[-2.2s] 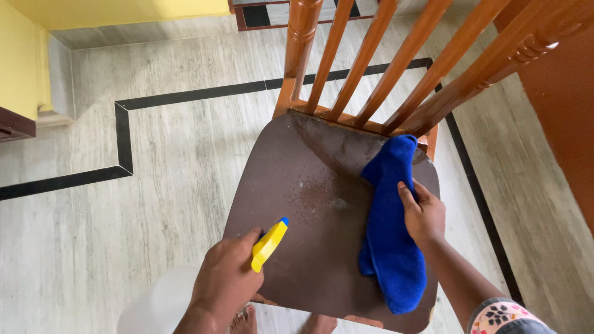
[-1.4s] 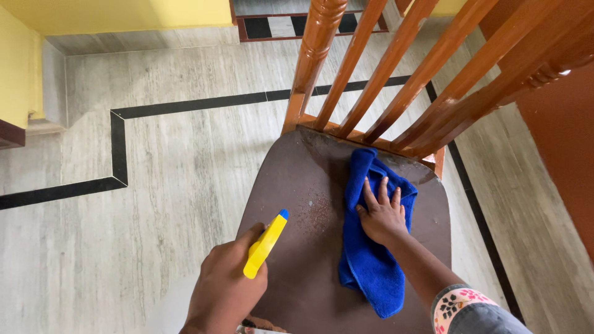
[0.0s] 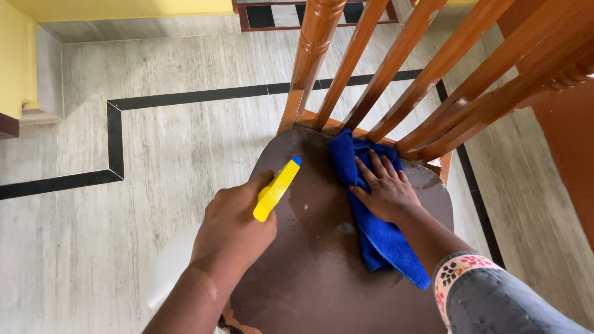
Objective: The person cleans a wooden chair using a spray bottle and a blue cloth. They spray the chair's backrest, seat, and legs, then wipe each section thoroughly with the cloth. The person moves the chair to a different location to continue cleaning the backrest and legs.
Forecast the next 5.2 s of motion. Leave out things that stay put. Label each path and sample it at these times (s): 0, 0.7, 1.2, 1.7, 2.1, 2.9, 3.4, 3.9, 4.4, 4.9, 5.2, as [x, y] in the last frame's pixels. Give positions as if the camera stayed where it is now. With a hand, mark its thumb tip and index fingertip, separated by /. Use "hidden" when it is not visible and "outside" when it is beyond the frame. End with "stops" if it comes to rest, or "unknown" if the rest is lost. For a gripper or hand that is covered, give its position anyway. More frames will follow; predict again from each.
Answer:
white spray bottle with yellow head: [271, 197] [276, 200] [267, 201] [256, 212] [257, 216] [264, 219] [262, 218] [256, 219] [247, 223] [251, 232] [259, 234]
blue cloth: [375, 210] [414, 231] [347, 211] [292, 217] [302, 230] [395, 256] [385, 262] [333, 253] [295, 261] [309, 261] [357, 275]
left hand: [269, 207]/[277, 181] [274, 210]/[279, 183] [264, 211]/[273, 182] [256, 216]/[263, 180] [257, 223]/[264, 191] [269, 228]/[274, 205] [271, 223]/[275, 192] [266, 228]/[272, 192] [258, 227]/[263, 199] [263, 238]/[266, 199] [270, 242]/[272, 203]
right hand: [352, 189]/[358, 158] [391, 199]/[411, 175] [323, 189]/[335, 159] [263, 224]/[263, 192] [277, 226]/[276, 193] [376, 224]/[397, 202] [364, 232]/[388, 211] [307, 235]/[325, 204] [249, 268]/[249, 228] [287, 266]/[295, 226] [331, 270]/[343, 233]

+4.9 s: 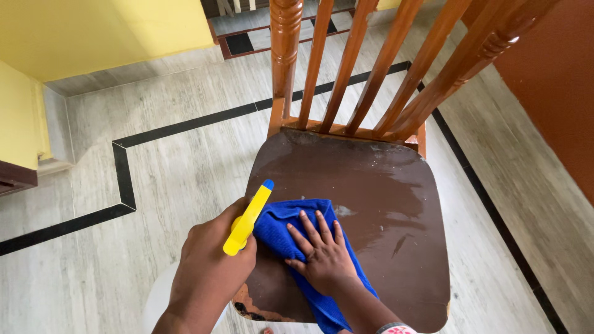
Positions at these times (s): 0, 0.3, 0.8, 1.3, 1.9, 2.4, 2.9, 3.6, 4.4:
white spray bottle with yellow head: [243, 227] [250, 227] [254, 229] [256, 233] [243, 240] [241, 245] [258, 249] [268, 267] [275, 257]
blue cloth: [308, 255] [356, 262] [409, 274] [372, 272] [296, 276] [286, 290] [344, 290] [404, 290] [444, 238]
left hand: [254, 230]/[253, 196] [260, 233]/[259, 199] [263, 234]/[263, 200] [267, 236]/[265, 205] [257, 239]/[254, 203] [254, 245]/[249, 208] [271, 248]/[263, 211] [279, 272]/[271, 226] [292, 262]/[285, 204]
right hand: [288, 263]/[291, 225] [331, 261]/[337, 224] [382, 267]/[404, 241] [343, 272]/[362, 243] [270, 305]/[276, 262] [280, 310]/[265, 286] [341, 300]/[335, 283] [406, 299]/[401, 280] [479, 239]/[471, 227]

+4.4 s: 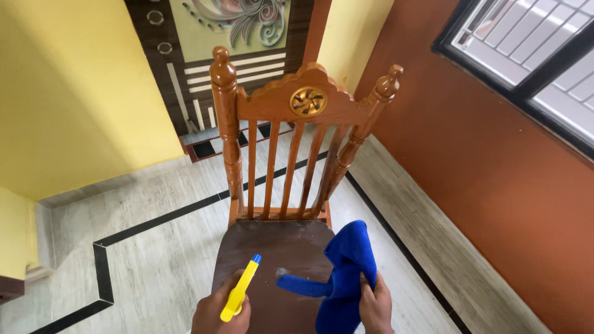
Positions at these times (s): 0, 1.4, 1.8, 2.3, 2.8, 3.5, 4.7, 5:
white spray bottle with yellow head: [237, 297] [247, 209] [270, 220] [356, 230] [430, 248] [485, 252] outside outside
blue cloth: [345, 276] [393, 256] [425, 270] [514, 328] outside outside outside outside
left hand: [246, 298]/[241, 267] [265, 221]/[256, 198] [295, 232]/[285, 199] [380, 244]/[374, 218] [453, 273]/[456, 244] [499, 282]/[492, 267] outside outside
right hand: [363, 273]/[360, 266] [437, 230]/[417, 223] [467, 251]/[445, 240] [582, 331]/[557, 311] outside outside outside outside

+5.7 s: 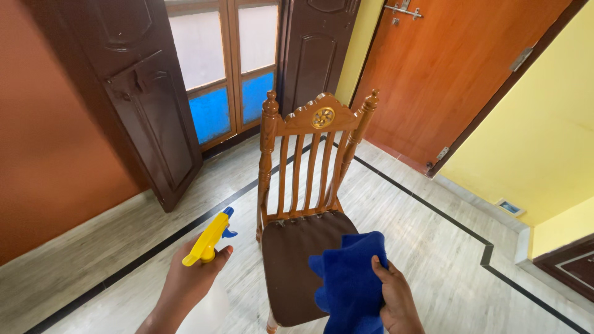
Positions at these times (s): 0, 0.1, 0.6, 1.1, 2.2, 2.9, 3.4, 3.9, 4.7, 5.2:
white spray bottle with yellow head: [207, 244] [208, 235] [232, 206] [246, 174] [261, 161] [267, 162] [252, 156] [239, 155] stops
blue cloth: [351, 283] [353, 272] [349, 248] [337, 225] [322, 184] [305, 169] [284, 151] stops
left hand: [233, 247]/[221, 244] [233, 240]/[222, 239] [254, 210]/[247, 200] [261, 183]/[256, 169] [275, 171]/[268, 163] [281, 167]/[271, 165] [269, 157]/[255, 145] [258, 154]/[241, 141] [254, 155]/[237, 147] [257, 155]/[240, 147]
right hand: [374, 257]/[365, 255] [374, 249]/[365, 246] [372, 228]/[365, 225] [357, 192]/[351, 193] [342, 156]/[342, 154] [317, 141]/[316, 141] [290, 127]/[288, 127] [271, 130]/[289, 120] [276, 133]/[278, 132] [277, 131]/[284, 131]

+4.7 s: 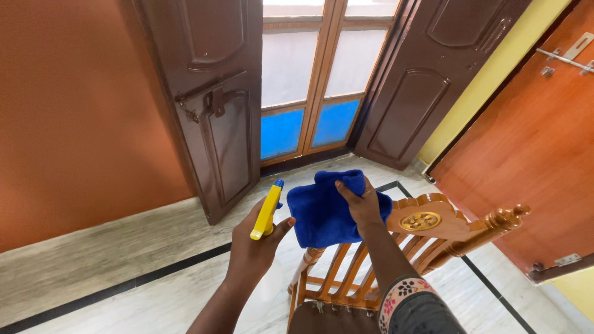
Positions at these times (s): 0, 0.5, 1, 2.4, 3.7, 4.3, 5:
white spray bottle with yellow head: [265, 216] [271, 216] [277, 226] [270, 238] [265, 239] stops
blue cloth: [332, 210] [337, 208] [333, 218] [335, 225] [342, 235] [332, 234] [331, 235]
left hand: [296, 222]/[277, 200] [300, 222]/[281, 199] [309, 230]/[288, 205] [301, 240]/[282, 215] [295, 240]/[275, 218] [292, 237]/[273, 213] [290, 236]/[271, 212]
right hand: [337, 183]/[341, 180] [340, 181]/[348, 181] [339, 191]/[344, 186] [342, 200]/[378, 207] [360, 215]/[375, 219] [345, 206]/[373, 221] [335, 212]/[364, 214]

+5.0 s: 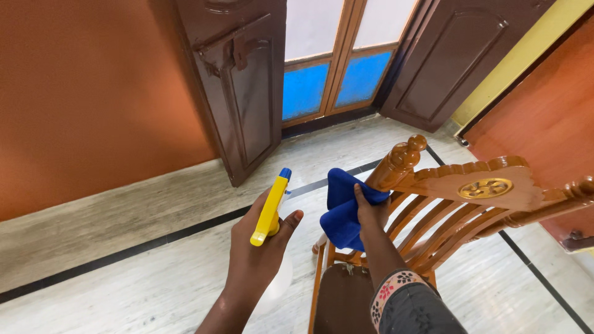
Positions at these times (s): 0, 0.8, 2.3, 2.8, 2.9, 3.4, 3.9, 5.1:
white spray bottle with yellow head: [269, 216] [264, 222] [293, 238] [304, 237] [303, 239] [308, 234] [307, 244] [303, 264]
blue cloth: [347, 210] [347, 202] [343, 216] [344, 209] [347, 208] [346, 210] [343, 205] [343, 227]
left hand: [303, 216]/[282, 186] [296, 212]/[279, 187] [317, 228]/[300, 207] [323, 226]/[309, 205] [322, 226]/[307, 209] [323, 223]/[314, 202] [323, 233]/[312, 211] [316, 251]/[307, 232]
right hand: [354, 186]/[386, 188] [353, 188]/[375, 183] [346, 204]/[365, 195] [344, 202]/[379, 199] [347, 201]/[383, 201] [345, 205]/[375, 197] [343, 198]/[376, 199] [345, 222]/[359, 213]

